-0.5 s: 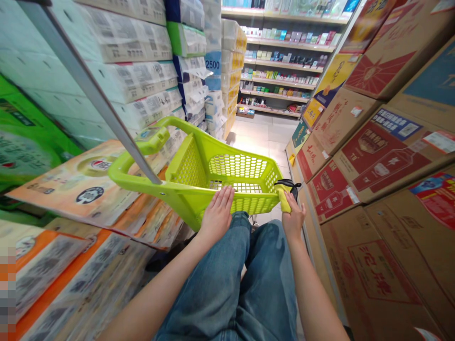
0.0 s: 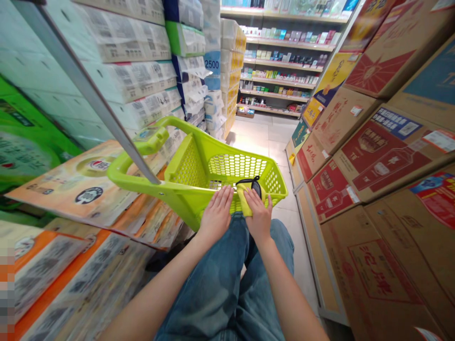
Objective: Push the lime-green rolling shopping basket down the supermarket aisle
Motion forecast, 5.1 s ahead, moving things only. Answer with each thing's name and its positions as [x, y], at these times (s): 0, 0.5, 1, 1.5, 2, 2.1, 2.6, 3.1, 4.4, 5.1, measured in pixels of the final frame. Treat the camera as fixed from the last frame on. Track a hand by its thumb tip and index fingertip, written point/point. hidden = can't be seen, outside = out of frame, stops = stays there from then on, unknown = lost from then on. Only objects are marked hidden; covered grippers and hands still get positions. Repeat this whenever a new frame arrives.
yellow cleaning cloth with black trim: [248, 196] [267, 194] [280, 196] [240, 196] [284, 195] [275, 194] [270, 195] [241, 195] [282, 194] [283, 195]
right hand: [251, 211]/[241, 192] [263, 210]/[260, 188] [282, 211]/[276, 192] [241, 212]/[233, 190] [283, 210]/[281, 191] [270, 210]/[268, 190] [274, 210]/[267, 191] [241, 211]/[233, 190] [280, 209]/[277, 190] [283, 209]/[280, 191]

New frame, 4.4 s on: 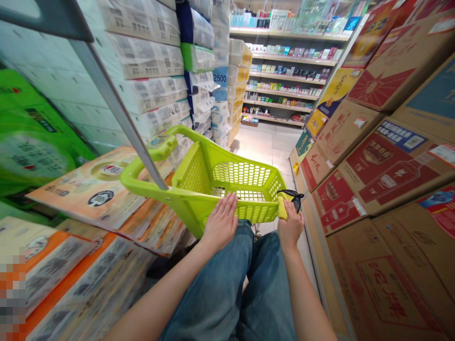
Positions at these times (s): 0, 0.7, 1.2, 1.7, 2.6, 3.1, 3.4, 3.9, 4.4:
yellow cleaning cloth with black trim: [287, 204] [287, 204] [258, 204] [260, 203] [257, 202] [286, 205] [267, 203] [283, 206] [246, 202]
right hand: [284, 218]/[281, 199] [288, 219]/[285, 201] [262, 218]/[253, 201] [258, 220]/[252, 198] [255, 218]/[250, 197] [288, 221]/[282, 201] [263, 220]/[259, 198] [285, 222]/[279, 202] [246, 218]/[239, 197]

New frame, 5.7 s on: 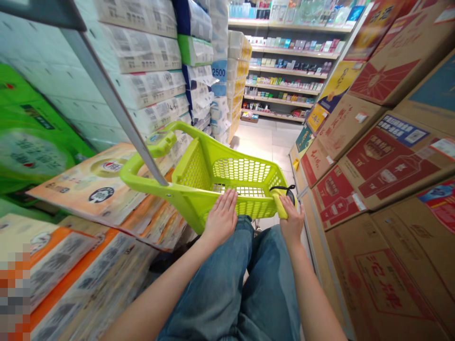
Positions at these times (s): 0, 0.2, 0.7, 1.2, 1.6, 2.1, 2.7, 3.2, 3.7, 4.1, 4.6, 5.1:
yellow cleaning cloth with black trim: [282, 202] [289, 200] [249, 199] [271, 198] [249, 199] [252, 199] [277, 200] [277, 200] [247, 199] [286, 200] [249, 200] [270, 199]
right hand: [285, 215]/[278, 197] [291, 215]/[289, 196] [251, 214]/[242, 195] [268, 214]/[266, 193] [252, 213]/[245, 192] [249, 210]/[244, 188] [273, 213]/[272, 191] [279, 217]/[272, 194] [245, 215]/[239, 193] [284, 217]/[282, 194] [250, 218]/[243, 194] [267, 213]/[264, 191]

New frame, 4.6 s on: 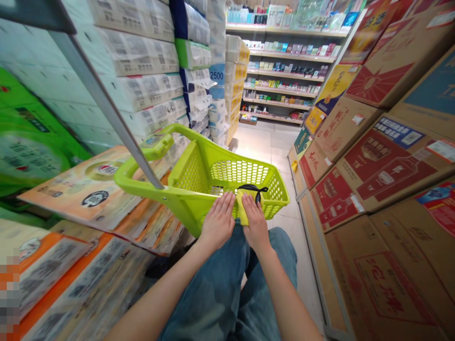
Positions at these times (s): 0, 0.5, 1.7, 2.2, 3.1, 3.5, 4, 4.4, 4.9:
yellow cleaning cloth with black trim: [247, 203] [267, 201] [266, 201] [242, 202] [245, 201] [284, 202] [262, 201] [269, 202] [278, 202]
right hand: [247, 221]/[240, 196] [264, 216]/[262, 194] [270, 222]/[263, 196] [243, 218]/[238, 194] [245, 220]/[238, 196] [279, 216]/[278, 195] [266, 222]/[259, 197] [264, 217]/[263, 194] [280, 222]/[275, 198]

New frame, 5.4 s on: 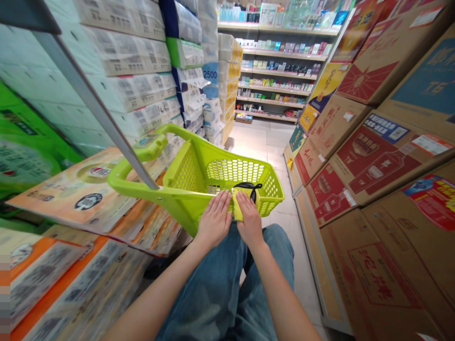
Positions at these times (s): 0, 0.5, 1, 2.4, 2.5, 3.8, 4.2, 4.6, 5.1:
yellow cleaning cloth with black trim: [242, 199] [277, 199] [258, 199] [245, 199] [262, 199] [243, 199] [278, 199] [249, 199] [283, 200]
right hand: [241, 217]/[235, 194] [275, 215]/[273, 193] [263, 219]/[254, 195] [247, 219]/[238, 195] [265, 220]/[258, 196] [241, 215]/[238, 192] [279, 217]/[274, 195] [246, 216]/[244, 193] [283, 216]/[279, 195]

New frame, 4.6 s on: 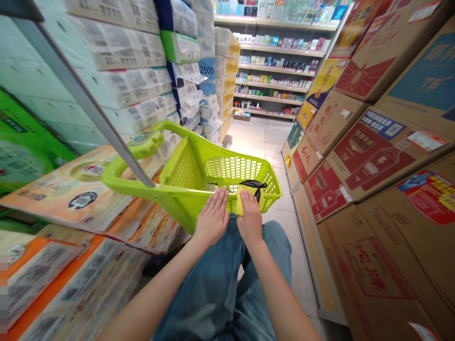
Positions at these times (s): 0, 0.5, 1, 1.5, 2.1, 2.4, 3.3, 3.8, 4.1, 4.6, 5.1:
yellow cleaning cloth with black trim: [246, 196] [280, 197] [242, 196] [260, 195] [279, 197] [245, 196] [237, 197] [277, 194] [236, 198] [276, 195] [250, 197]
right hand: [243, 213]/[241, 190] [280, 212]/[276, 192] [242, 214]/[234, 192] [254, 209]/[254, 189] [279, 212]/[274, 191] [242, 213]/[240, 191] [236, 214]/[231, 191] [274, 208]/[271, 189] [235, 214]/[229, 191] [275, 212]/[272, 191] [253, 216]/[244, 193]

